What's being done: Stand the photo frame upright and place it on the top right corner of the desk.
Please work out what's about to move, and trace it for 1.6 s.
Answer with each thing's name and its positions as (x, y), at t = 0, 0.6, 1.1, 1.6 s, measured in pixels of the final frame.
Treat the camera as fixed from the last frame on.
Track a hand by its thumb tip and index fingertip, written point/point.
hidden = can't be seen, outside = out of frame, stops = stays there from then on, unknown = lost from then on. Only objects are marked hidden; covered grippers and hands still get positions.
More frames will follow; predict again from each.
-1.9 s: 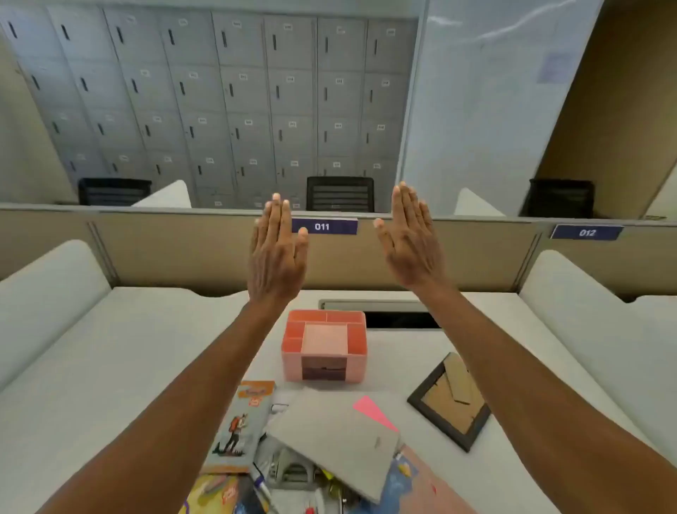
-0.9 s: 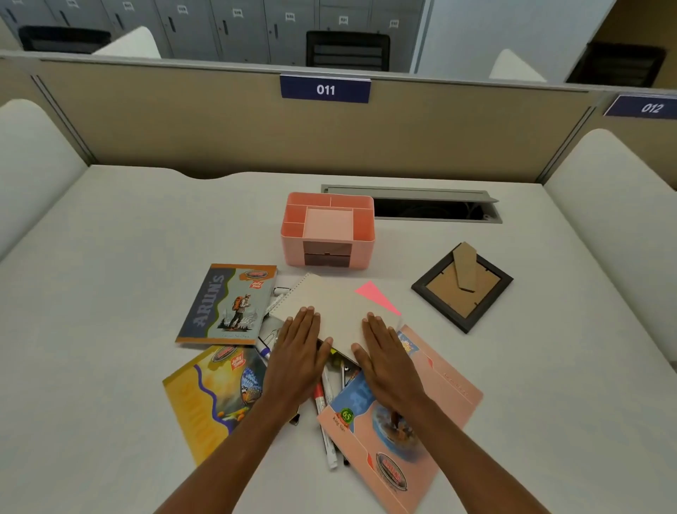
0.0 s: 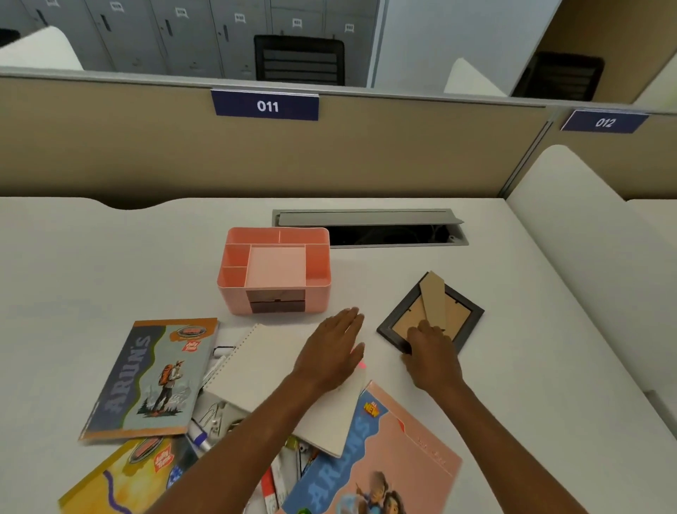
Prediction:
black photo frame: (432, 316) (426, 312) (432, 285) (453, 271)
left hand: (364, 337)/(361, 304) (364, 351)/(358, 328) (421, 293)/(428, 265) (437, 236)/(437, 246)
right hand: (402, 349)/(410, 342) (400, 345)/(406, 337) (439, 305)/(440, 300) (451, 258)/(449, 262)

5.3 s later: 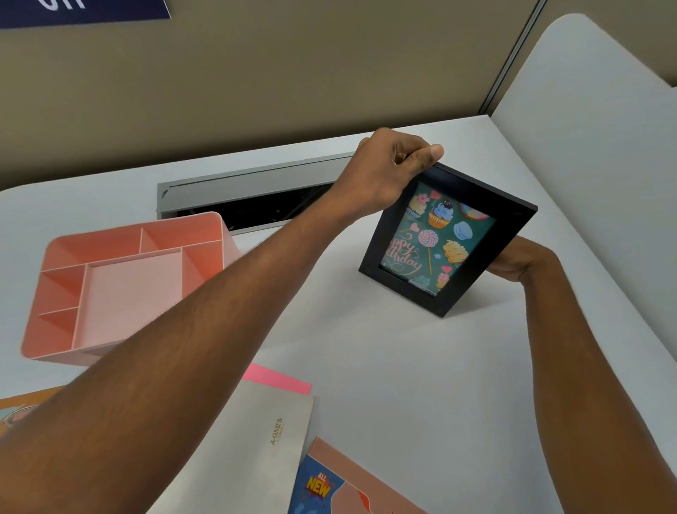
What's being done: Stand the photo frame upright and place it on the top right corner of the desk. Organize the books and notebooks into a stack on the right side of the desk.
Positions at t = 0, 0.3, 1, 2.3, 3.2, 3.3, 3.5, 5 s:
pink and blue notebook: (344, 488) (344, 488) (344, 488) (344, 488) (344, 488) (344, 488) (344, 488) outside
cream spiral notebook: (243, 450) (243, 450) (243, 450) (240, 444) (215, 432) (214, 434) (213, 430) (183, 488)
left hand: (439, 145)/(423, 178) (429, 142)/(426, 160) (366, 244)/(373, 231) (209, 469)/(212, 408) outside outside outside outside

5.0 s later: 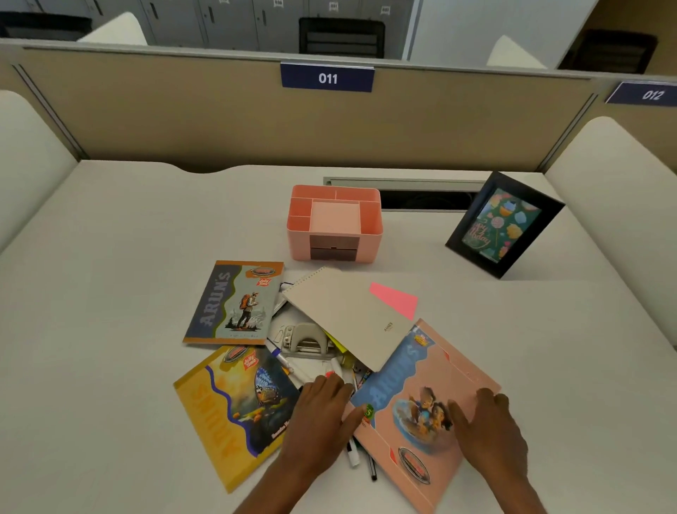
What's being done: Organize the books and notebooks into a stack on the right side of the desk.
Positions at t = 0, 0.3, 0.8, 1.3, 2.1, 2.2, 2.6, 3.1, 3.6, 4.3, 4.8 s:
pink and blue notebook: (421, 413) (422, 412) (432, 407) (486, 383) (477, 360) (477, 360) (475, 352) stops
left hand: (363, 408)/(354, 399) (376, 415)/(363, 408) (380, 393)/(384, 399) (447, 407)/(445, 410) (466, 417)/(439, 369) (465, 418)/(435, 368) (392, 365)/(391, 375) (227, 315)/(201, 312) (228, 309)/(190, 308) (209, 296)/(210, 297) (204, 299)/(203, 296)
right hand: (453, 397)/(475, 397) (446, 401)/(479, 396) (475, 400)/(481, 429) (529, 390)/(515, 390) (515, 355)/(519, 359) (515, 354)/(519, 358) (466, 311)/(468, 305) (355, 307)/(373, 288) (356, 307)/(380, 291) (373, 293)/(380, 288) (384, 302)/(394, 305)

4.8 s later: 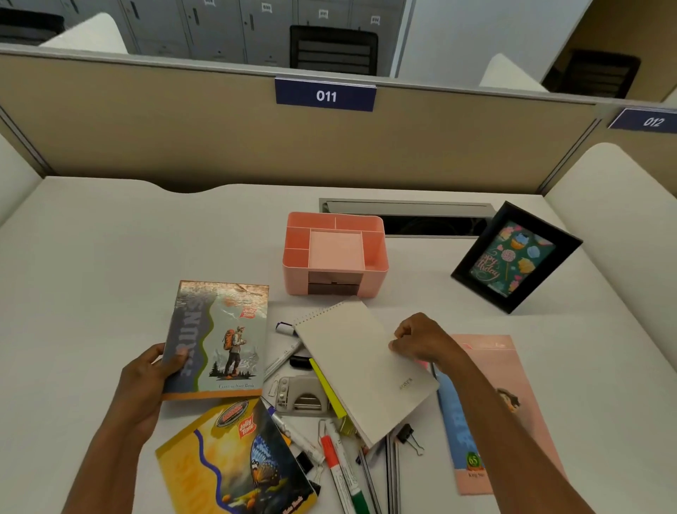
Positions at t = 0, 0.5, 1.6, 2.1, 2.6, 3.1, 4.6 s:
cream spiral notebook: (365, 368) (364, 369) (497, 407) (501, 413) (515, 464) stops
grey notebook with hiker cover: (217, 339) (223, 342) (370, 360) (446, 378) (478, 396) (497, 396) (497, 416)
yellow notebook with butterfly cover: (236, 462) (236, 462) (236, 462) (236, 462) (236, 462) (236, 462) (241, 485)
left hand: (187, 349)/(187, 344) (193, 351)/(195, 346) (337, 374)/(338, 367) (415, 381)/(415, 383) (446, 397)/(443, 392) (461, 395)/(458, 406) (182, 468)/(127, 470)
right hand: (391, 346)/(401, 348) (383, 363)/(410, 361) (532, 421)/(527, 414) (515, 419)/(526, 420) (538, 400)/(541, 408) (533, 405)/(530, 400) (271, 439)/(279, 426)

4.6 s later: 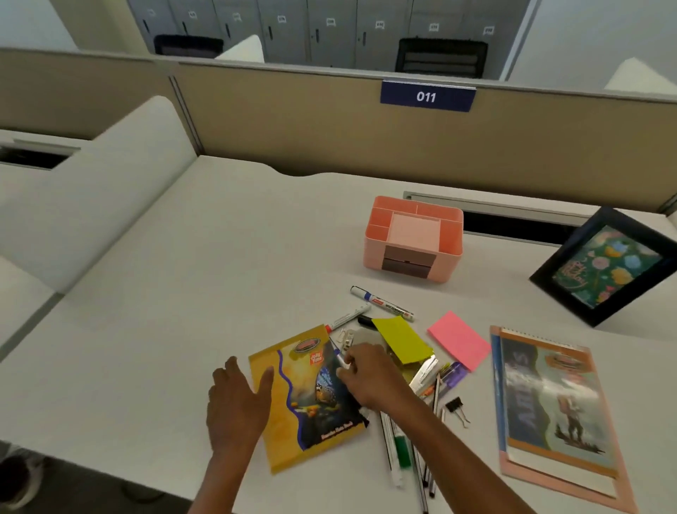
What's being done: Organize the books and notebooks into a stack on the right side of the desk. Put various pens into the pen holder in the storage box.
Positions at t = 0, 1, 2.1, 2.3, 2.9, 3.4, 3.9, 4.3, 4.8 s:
yellow notebook with butterfly cover: (308, 395) (354, 352) (556, 409) (555, 410) (543, 397) stops
white marker with red cap: hidden hidden (346, 317) (345, 317) (346, 317) (348, 310) (350, 311) (365, 283) (403, 190)
left hand: (268, 368)/(231, 360) (271, 379)/(269, 363) (327, 328)/(319, 319) (328, 326)/(319, 319) (332, 326)/(327, 321) (335, 319)/(335, 317) (349, 328)/(333, 309) (342, 344)/(337, 334) (339, 351)/(333, 349)
right hand: (336, 365)/(343, 360) (381, 332)/(380, 333) (596, 404)/(596, 400) (593, 404)/(597, 408) (592, 352)/(599, 350) (361, 308)/(357, 291) (359, 312)/(356, 309) (373, 288)/(365, 279) (400, 184)/(407, 150)

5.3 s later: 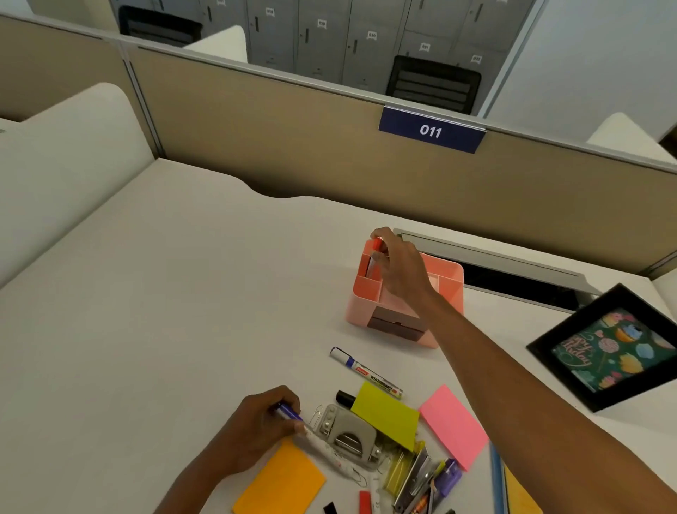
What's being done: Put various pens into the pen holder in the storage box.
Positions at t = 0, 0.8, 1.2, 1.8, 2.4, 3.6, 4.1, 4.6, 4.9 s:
white marker with blue cap: (320, 443) (363, 230) (373, 251) stops
labelled marker with blue and white cap: (366, 372) (366, 372) (366, 372) (340, 353) (402, 239) (385, 259) (386, 263) stops
marker with black cap: (346, 400) (346, 400) (346, 400) (346, 400) (346, 400) (346, 400) (346, 387) (369, 268) (371, 247)
left hand: (309, 429)/(299, 414) (365, 216)/(356, 215) (377, 253)/(381, 233) (378, 264)/(381, 240) (363, 247)/(372, 233) (337, 393)/(344, 374) (343, 386)/(350, 383) (344, 246)/(355, 238) (365, 218)/(372, 219)
right hand: (373, 251)/(373, 237) (377, 265)/(384, 265) (379, 263)/(384, 257) (344, 358)/(346, 345) (408, 225)/(411, 209) (378, 257)/(381, 248) (379, 262)/(383, 249) (385, 263)/(381, 256) (388, 264)/(383, 259)

